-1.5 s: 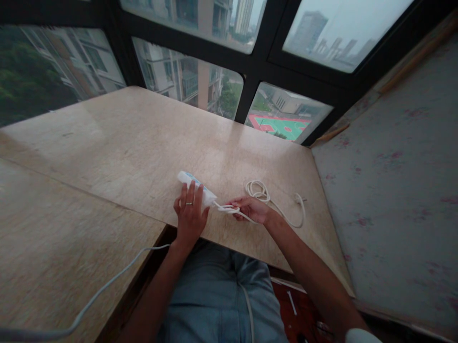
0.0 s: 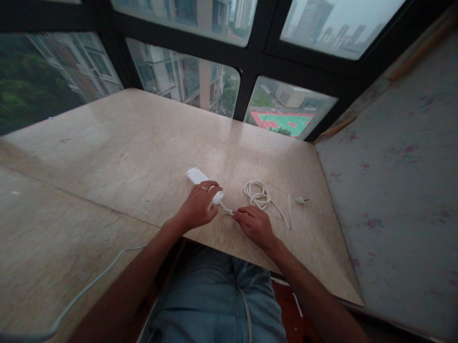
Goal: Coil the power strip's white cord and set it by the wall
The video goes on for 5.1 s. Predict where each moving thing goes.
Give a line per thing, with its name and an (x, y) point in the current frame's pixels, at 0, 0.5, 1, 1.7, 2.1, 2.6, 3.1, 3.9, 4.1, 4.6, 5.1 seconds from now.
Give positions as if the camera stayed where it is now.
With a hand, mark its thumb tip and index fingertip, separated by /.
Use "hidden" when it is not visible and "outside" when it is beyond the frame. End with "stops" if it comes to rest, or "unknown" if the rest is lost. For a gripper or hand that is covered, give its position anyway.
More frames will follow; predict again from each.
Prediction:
left hand: (213, 205)/(222, 193) (227, 207)/(224, 202) (222, 206)/(224, 203) (229, 207)/(230, 213) (227, 201)/(227, 205) (234, 201)/(231, 200) (234, 198)/(234, 203) (227, 183)/(228, 190) (227, 186)/(228, 189) (229, 185)/(228, 190) (220, 183)/(219, 195)
right hand: (235, 217)/(231, 216) (240, 207)/(238, 206) (237, 210)/(237, 211) (235, 214)/(234, 215) (239, 213)/(236, 214) (241, 212)/(241, 213) (242, 211)/(242, 211) (252, 205)/(248, 200) (249, 202)/(249, 202) (251, 197)/(252, 203) (229, 205)/(234, 205)

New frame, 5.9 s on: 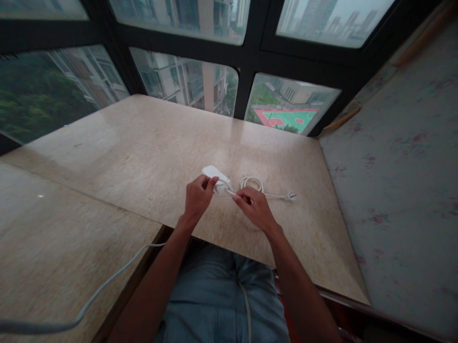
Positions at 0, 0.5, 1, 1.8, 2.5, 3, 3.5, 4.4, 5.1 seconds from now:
white power strip with cord: (217, 178) (224, 188) (228, 198) (234, 201) (231, 201) (234, 203) (234, 209) (235, 199) (315, 187)
left hand: (216, 178)/(213, 188) (225, 180)/(221, 186) (222, 182)/(218, 187) (221, 182)/(218, 185) (223, 186)/(220, 188) (222, 189)/(218, 191) (238, 197)/(235, 199) (217, 176)/(216, 179) (205, 183)/(203, 185)
right hand: (234, 195)/(238, 202) (238, 209)/(238, 211) (251, 213)/(249, 212) (247, 216)/(247, 217) (229, 209)/(234, 203) (239, 213)/(237, 200) (238, 218)/(234, 204) (249, 213)/(245, 195) (285, 202)/(295, 190)

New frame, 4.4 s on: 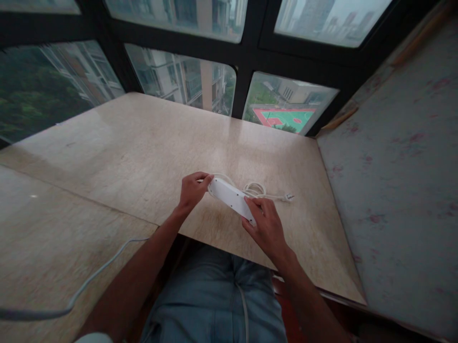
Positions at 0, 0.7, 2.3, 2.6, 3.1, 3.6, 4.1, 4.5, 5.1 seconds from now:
white power strip with cord: (233, 199) (313, 188) (163, 155) (164, 157) (165, 155) (171, 155) (175, 152) (173, 153) (171, 152)
left hand: (214, 176)/(213, 179) (202, 183)/(200, 185) (196, 210)/(192, 205) (193, 212)/(181, 204) (188, 201)/(163, 194) (205, 204)/(204, 196) (228, 201)/(229, 198) (214, 180)/(215, 182) (214, 176)/(217, 170)
right hand: (247, 214)/(243, 196) (283, 203)/(293, 191) unknown

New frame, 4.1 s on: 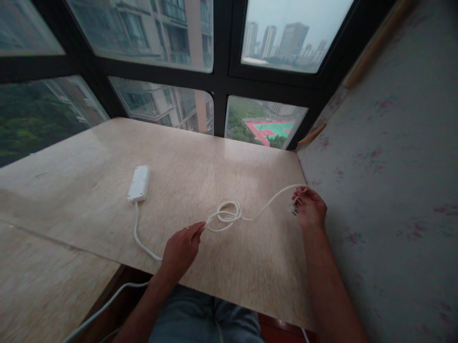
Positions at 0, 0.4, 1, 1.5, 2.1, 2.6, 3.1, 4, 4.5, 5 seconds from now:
left hand: (200, 230)/(204, 225) (187, 206)/(189, 207) (190, 200)/(194, 193) (211, 193)/(208, 181) (225, 209)/(232, 203) (223, 206)/(222, 192) (216, 201)/(217, 192) (227, 203)/(227, 200) (220, 199)/(220, 202) (213, 196)/(212, 200)
right hand: (296, 190)/(299, 190) (299, 181)/(305, 181) (276, 179)/(279, 176) (263, 188)/(263, 183) (238, 206)/(234, 190) (239, 206)/(235, 199) (242, 195)/(242, 190) (243, 191)/(243, 186) (249, 187)/(249, 181) (252, 187)/(251, 182)

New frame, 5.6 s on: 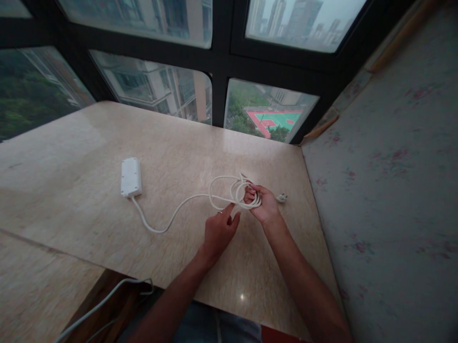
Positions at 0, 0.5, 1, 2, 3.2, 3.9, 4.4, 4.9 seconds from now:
left hand: (239, 216)/(236, 206) (246, 224)/(239, 224) (228, 243)/(225, 249) (245, 220)/(246, 216) (250, 222)/(249, 218) (240, 243)/(244, 240) (242, 211)/(244, 213) (237, 227)/(239, 218)

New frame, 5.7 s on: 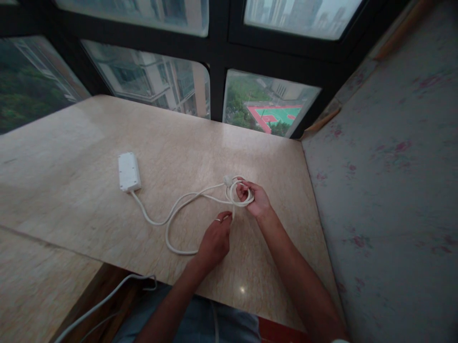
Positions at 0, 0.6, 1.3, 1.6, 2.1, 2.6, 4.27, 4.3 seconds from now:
left hand: (226, 230)/(236, 217) (236, 214)/(238, 219) (224, 229)/(232, 221) (235, 250)/(244, 246) (249, 249)/(253, 250) (272, 240)/(276, 237) (168, 187)/(171, 187) (165, 187)/(167, 187)
right hand: (242, 184)/(243, 178) (241, 185)/(240, 176) (257, 176)/(254, 170) (259, 178)/(260, 170) (264, 183)/(261, 178) (257, 188)/(253, 180) (280, 176)/(275, 163) (287, 175)/(284, 161)

